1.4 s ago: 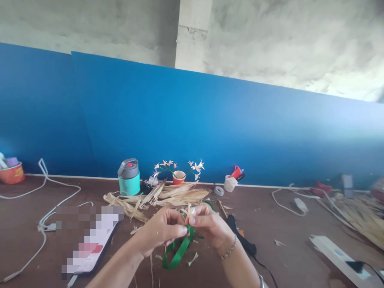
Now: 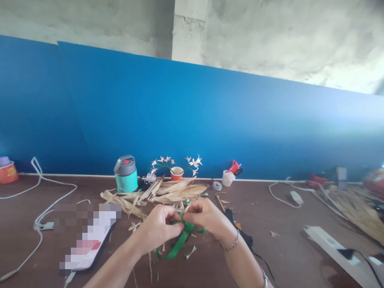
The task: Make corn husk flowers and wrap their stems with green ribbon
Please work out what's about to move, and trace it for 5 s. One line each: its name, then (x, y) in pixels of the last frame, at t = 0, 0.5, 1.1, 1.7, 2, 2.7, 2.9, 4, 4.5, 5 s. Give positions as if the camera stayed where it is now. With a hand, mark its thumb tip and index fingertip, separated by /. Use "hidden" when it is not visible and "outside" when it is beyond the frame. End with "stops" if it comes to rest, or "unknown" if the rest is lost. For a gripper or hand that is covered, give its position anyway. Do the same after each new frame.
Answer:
left hand: (183, 228)/(183, 230) (187, 226)/(185, 228) (185, 220)/(182, 224) (183, 217)/(181, 224) (180, 218)/(180, 222) (181, 220)/(179, 224) (181, 219)/(180, 222) (186, 219)/(177, 224) (188, 222)/(181, 227) (185, 219)/(180, 227)
right hand: (182, 219)/(186, 222) (182, 217)/(185, 219) (183, 214)/(186, 217) (181, 211)/(185, 215) (181, 210)/(183, 213) (181, 212)/(184, 214) (181, 211)/(184, 214) (182, 210)/(182, 211) (182, 214)/(184, 214) (181, 213)/(183, 215)

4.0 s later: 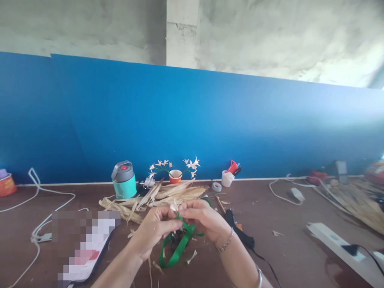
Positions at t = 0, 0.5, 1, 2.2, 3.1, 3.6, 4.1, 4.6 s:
corn husk flower: (176, 208) (179, 210) (179, 209) (174, 217) (173, 223) (172, 223) (177, 228) (177, 229)
green ribbon: (179, 248) (179, 250) (180, 248) (183, 235) (174, 240) (174, 240) (180, 237) (179, 238)
left hand: (184, 223)/(175, 228) (186, 226)/(180, 232) (184, 223)/(179, 231) (170, 218)/(172, 223) (169, 223)/(169, 231) (169, 223)/(171, 227) (174, 227)/(175, 232) (173, 227)/(173, 234)
right hand: (180, 214)/(180, 215) (180, 218)/(182, 218) (178, 217)/(181, 219) (182, 204)/(183, 213) (175, 228)/(177, 238) (175, 228)/(179, 234) (178, 223)/(179, 225) (181, 224)/(184, 227)

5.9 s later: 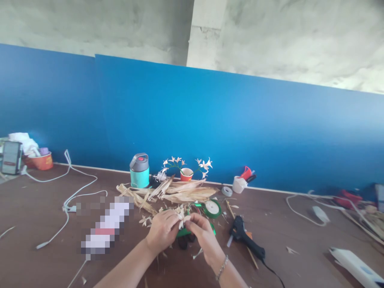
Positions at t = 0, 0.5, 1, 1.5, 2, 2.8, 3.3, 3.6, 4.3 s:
corn husk flower: (182, 218) (180, 214) (177, 208) (183, 215) (187, 213) (187, 212) (181, 211) (178, 211) (170, 210)
left hand: (180, 218)/(180, 225) (176, 214)/(178, 217) (180, 212)/(176, 221) (185, 222)/(186, 228) (186, 222)/(187, 228) (179, 220)/(187, 209) (186, 223)/(190, 218) (185, 221)/(188, 220) (174, 208)/(173, 209)
right hand: (185, 221)/(188, 228) (191, 218)/(190, 218) (188, 220)/(184, 215) (188, 220)/(183, 224) (194, 219)/(189, 225) (195, 217)/(192, 222) (192, 220)/(189, 225) (192, 221)/(189, 227) (197, 225)/(188, 221)

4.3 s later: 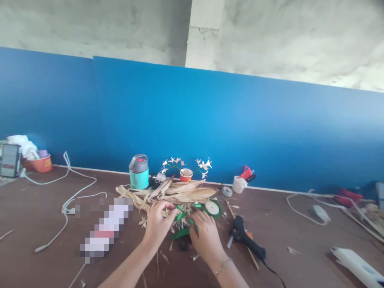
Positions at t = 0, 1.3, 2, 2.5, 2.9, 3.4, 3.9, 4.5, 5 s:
corn husk flower: (170, 211) (164, 207) (161, 202) (164, 205) (165, 205) (164, 203) (169, 210) (179, 219) (181, 219)
green ribbon: (182, 233) (173, 239) (181, 231) (180, 252) (184, 249) (178, 239) (175, 239) (179, 244) (181, 246)
black-handled scissors: (184, 241) (183, 234) (188, 221) (204, 205) (197, 213) (190, 228) (189, 229) (187, 232) (187, 233)
left hand: (173, 209)/(173, 210) (168, 202)/(168, 206) (166, 198)/(166, 204) (170, 203)/(171, 203) (172, 204)/(172, 206) (169, 202)/(166, 202) (169, 203)/(166, 206) (176, 210)/(172, 213) (179, 210)/(175, 214)
right hand: (197, 226)/(188, 222) (192, 243)/(185, 231) (194, 231)/(188, 216) (197, 211)/(200, 203) (192, 222)/(191, 213) (185, 240)/(182, 230) (185, 244)/(182, 233) (181, 245)/(178, 230) (177, 243)/(179, 232)

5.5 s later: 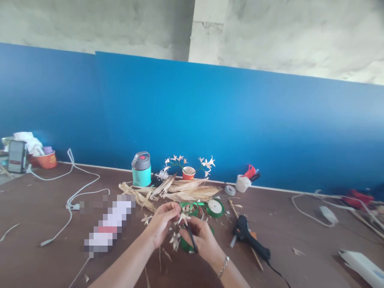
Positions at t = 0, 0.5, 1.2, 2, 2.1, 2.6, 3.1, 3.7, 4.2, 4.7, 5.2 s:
green ribbon: (184, 244) (182, 242) (181, 240) (180, 238) (180, 238) (179, 238) (178, 238) (177, 238) (177, 244) stops
black-handled scissors: (190, 230) (189, 229) (188, 230) (188, 229) (188, 229) (188, 229) (189, 229) (189, 228) (193, 219) (192, 227) (186, 241)
left hand: (182, 208)/(178, 213) (181, 207)/(177, 213) (181, 208)/(177, 213) (182, 210)/(177, 214) (182, 210)/(178, 215) (182, 210)/(178, 215) (183, 212)/(178, 216) (184, 211)/(178, 217) (177, 207)/(175, 203) (177, 207)/(176, 209) (181, 207)/(182, 210)
right hand: (177, 236)/(179, 230) (178, 230)/(181, 234) (178, 232)/(179, 232) (177, 231)/(182, 234) (177, 231)/(182, 233) (178, 230)/(183, 234) (178, 231)/(181, 232) (178, 230)/(183, 233) (197, 227)/(198, 219) (197, 236)/(195, 221) (191, 221)/(188, 215)

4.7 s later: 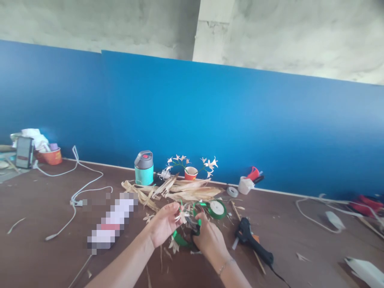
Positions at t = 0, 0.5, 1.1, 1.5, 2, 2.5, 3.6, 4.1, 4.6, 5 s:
corn husk flower: (182, 215) (187, 219) (197, 219) (197, 215) (192, 216) (192, 214) (166, 197) (168, 197) (167, 200) hidden
green ribbon: (180, 240) (180, 240) (180, 240) (180, 240) (180, 240) (180, 240) (175, 234) (190, 218) (195, 225) (187, 246)
black-handled scissors: (194, 228) (188, 241) (188, 241) (188, 241) (188, 241) (188, 241) (189, 225) (194, 212) (198, 212) (191, 230)
left hand: (179, 207)/(178, 209) (184, 208)/(184, 210) (192, 216)/(192, 221) (194, 220)/(192, 215) (193, 220)/(189, 221) (192, 218)/(189, 220) (170, 198)/(169, 200) (171, 200)/(170, 202) (167, 204)/(170, 199) (182, 209)/(182, 213)
right hand: (198, 237)/(196, 221) (193, 221)/(190, 215) (195, 223)/(193, 228) (198, 220)/(195, 222) (195, 222)/(191, 223) (194, 220)/(190, 223) (199, 237)/(191, 218) (200, 225)/(196, 208) (210, 226)/(200, 207) (209, 237)/(191, 217)

